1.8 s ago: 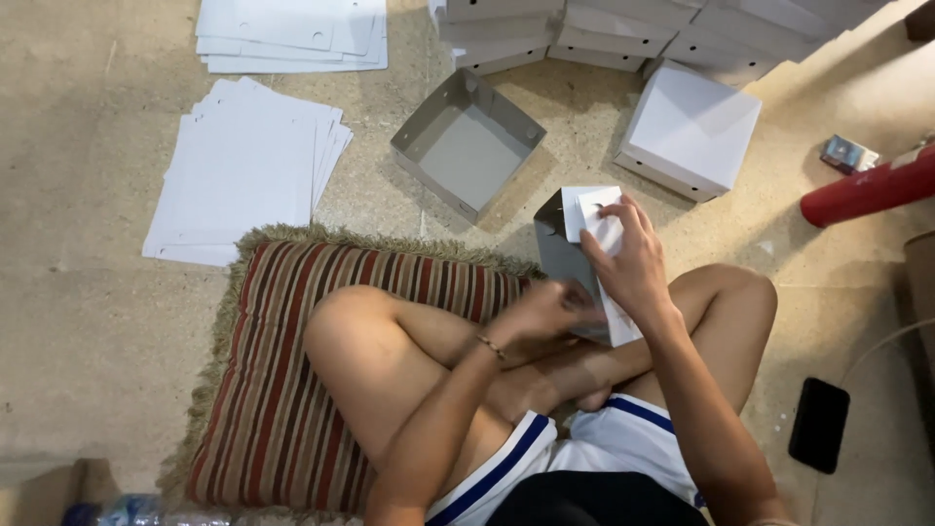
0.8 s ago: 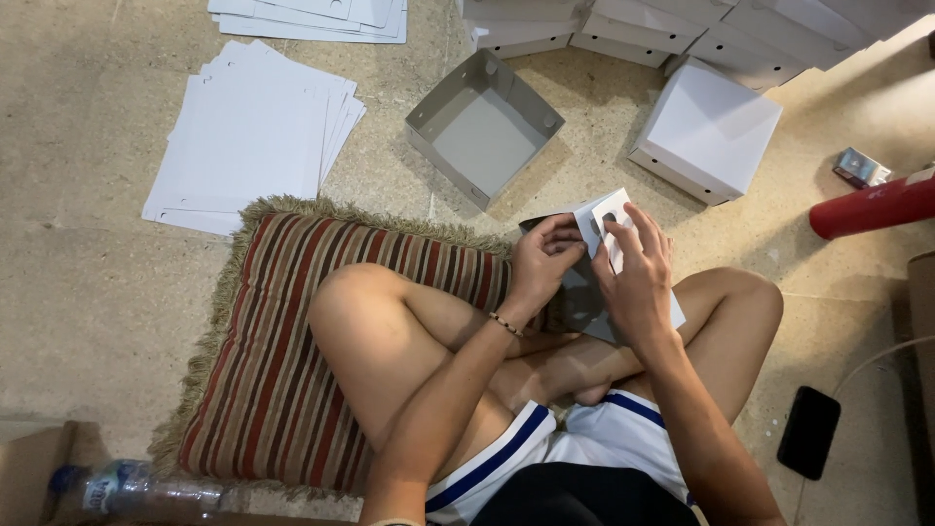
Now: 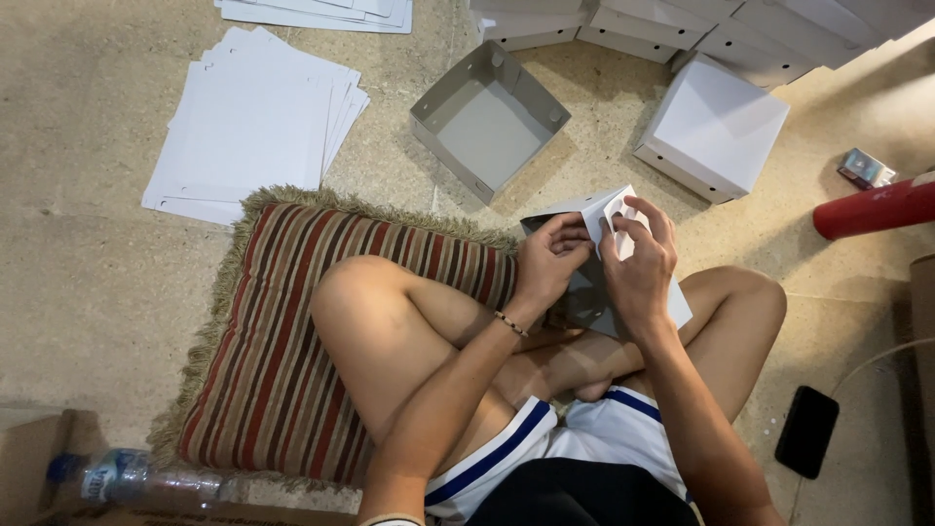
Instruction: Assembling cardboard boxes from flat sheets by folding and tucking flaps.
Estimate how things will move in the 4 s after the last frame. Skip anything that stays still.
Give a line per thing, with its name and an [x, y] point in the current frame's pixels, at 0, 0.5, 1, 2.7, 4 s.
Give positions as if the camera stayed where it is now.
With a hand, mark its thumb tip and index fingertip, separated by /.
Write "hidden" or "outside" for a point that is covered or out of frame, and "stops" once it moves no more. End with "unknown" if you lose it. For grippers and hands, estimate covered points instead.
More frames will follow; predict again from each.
deep cardboard box base, grey inside and white outside: [602, 266] [599, 266] [604, 266] [529, 158] [529, 158]
white and grey cardboard lid sheet: [314, 6] [314, 6] [314, 6] [314, 6] [208, 47]
left hand: [590, 244]/[586, 216] [590, 243]/[586, 213] [575, 222]/[570, 214] [442, 192]/[442, 181] [363, 176]/[358, 172]
right hand: [608, 231]/[612, 226] [599, 234]/[614, 212] [573, 279]/[583, 229] [463, 157]/[470, 160] [232, 36]/[209, 7]

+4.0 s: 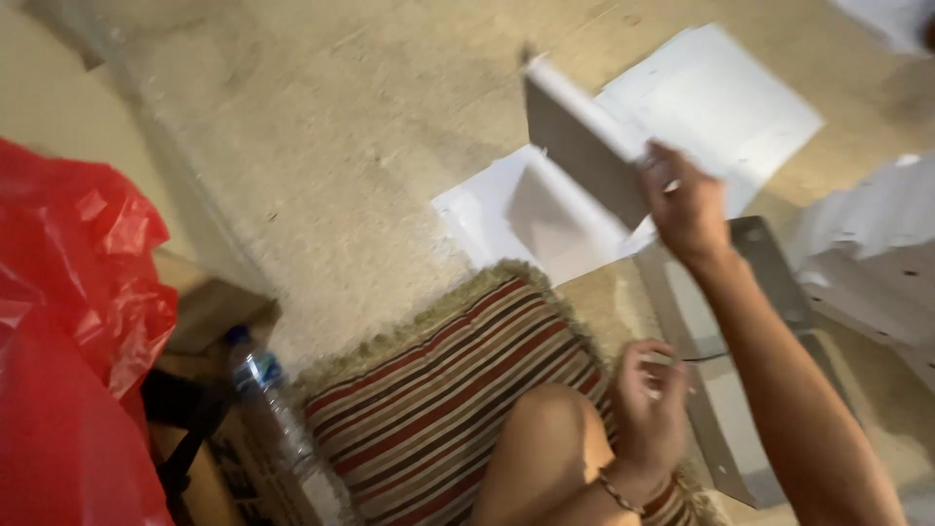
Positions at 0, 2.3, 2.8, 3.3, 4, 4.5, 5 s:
white and grey cardboard lid sheet: [587, 146] outside outside outside outside outside outside
left hand: [679, 363]/[673, 353] outside outside outside outside outside outside

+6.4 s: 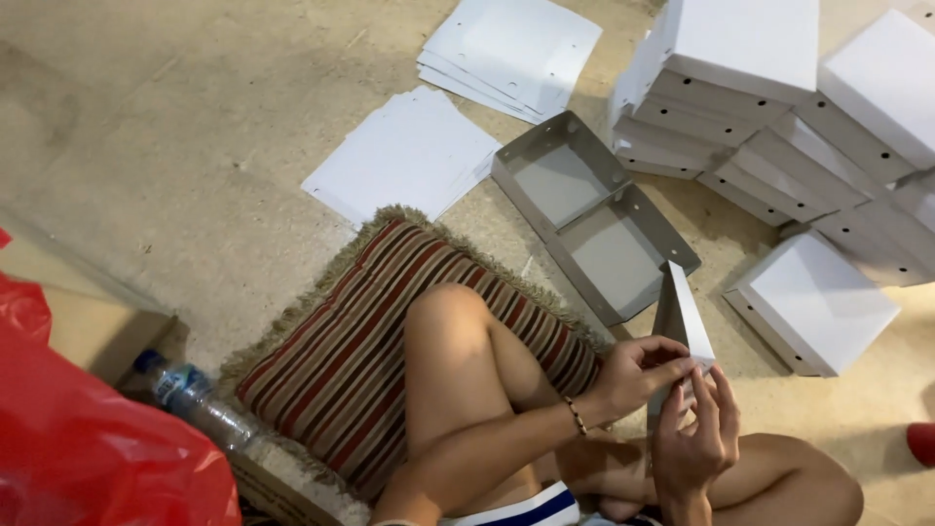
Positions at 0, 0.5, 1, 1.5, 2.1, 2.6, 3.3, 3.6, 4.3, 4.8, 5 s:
white and grey cardboard lid sheet: [678, 336] [679, 342] [709, 339] [708, 381] [696, 289] [718, 305] [739, 311] [727, 318] [724, 313] stops
left hand: [690, 365]/[692, 358] [672, 348]/[675, 340] [671, 319]/[666, 307] [641, 308]/[631, 287] [651, 317]/[661, 303] [680, 336]/[686, 318] [668, 336]/[675, 312] [658, 317]/[651, 318] [660, 315]/[655, 319] [674, 343]/[680, 323] [666, 345]/[675, 328]
right hand: [688, 383]/[699, 369] [639, 403]/[689, 367] [788, 412]/[786, 408] [803, 452]/[804, 447] [691, 337]/[684, 328] [684, 337]/[680, 331] [685, 343]/[686, 328] [655, 345]/[669, 333] [660, 340]/[664, 334] stops

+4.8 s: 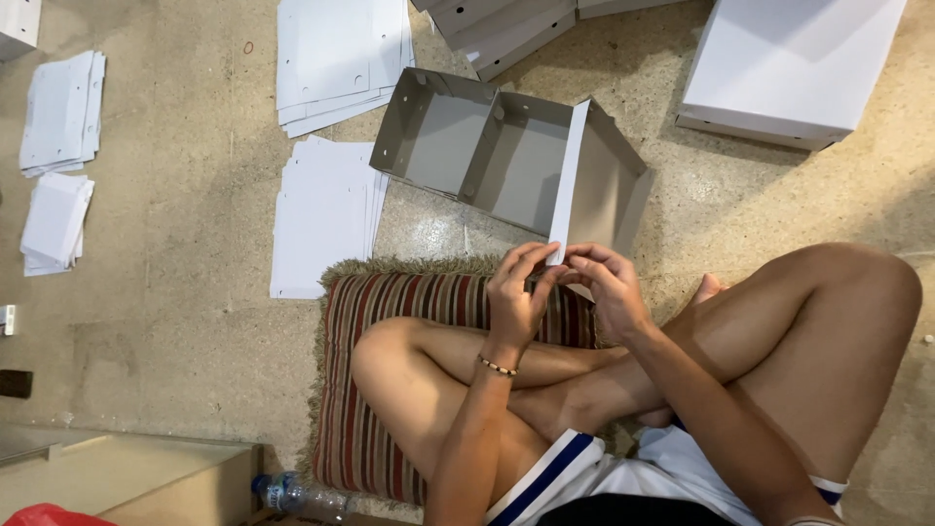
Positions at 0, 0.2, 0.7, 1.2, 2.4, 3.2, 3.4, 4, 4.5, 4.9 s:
white and grey cardboard lid sheet: [600, 190] [601, 190] [599, 206] [601, 204] [686, 258] [538, 356] [560, 344] [626, 248] [633, 250] [645, 257]
left hand: [563, 264]/[556, 243] [563, 268]/[557, 249] [534, 256]/[540, 253] [533, 259]/[537, 250] [543, 264]/[560, 257] [536, 321]/[542, 341] [491, 331]/[524, 290] [647, 329]/[643, 318] [639, 343]/[638, 336] [638, 342]/[636, 340]
right hand: [572, 260]/[560, 250] [567, 257]/[561, 255] [553, 271]/[553, 256] [565, 256]/[559, 260] [564, 291]/[578, 266] [548, 347]/[546, 309] [570, 322]/[573, 308] [672, 291]/[680, 306] [673, 306]/[677, 320] [681, 311]/[683, 322]

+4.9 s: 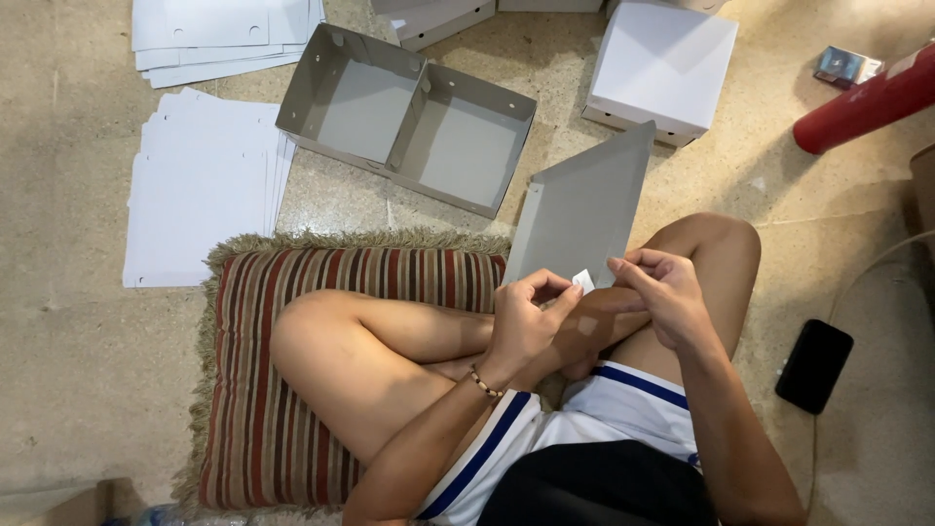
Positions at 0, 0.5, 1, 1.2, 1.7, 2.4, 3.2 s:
white and grey cardboard lid sheet: [581, 213] [572, 208] [561, 203] [560, 204] [549, 203] [532, 209] [539, 235]
left hand: [580, 289]/[577, 289] [588, 288]/[586, 285] [590, 287]/[587, 284] [590, 286]/[586, 283] [579, 280]/[577, 278] [558, 284]/[550, 274] [562, 326]/[565, 289]
right hand: [610, 262]/[610, 273] [601, 283]/[602, 284] [594, 286]/[598, 287] [592, 286]/[594, 288] [579, 292]/[581, 290] [549, 317]/[558, 286] [591, 282]/[608, 246]

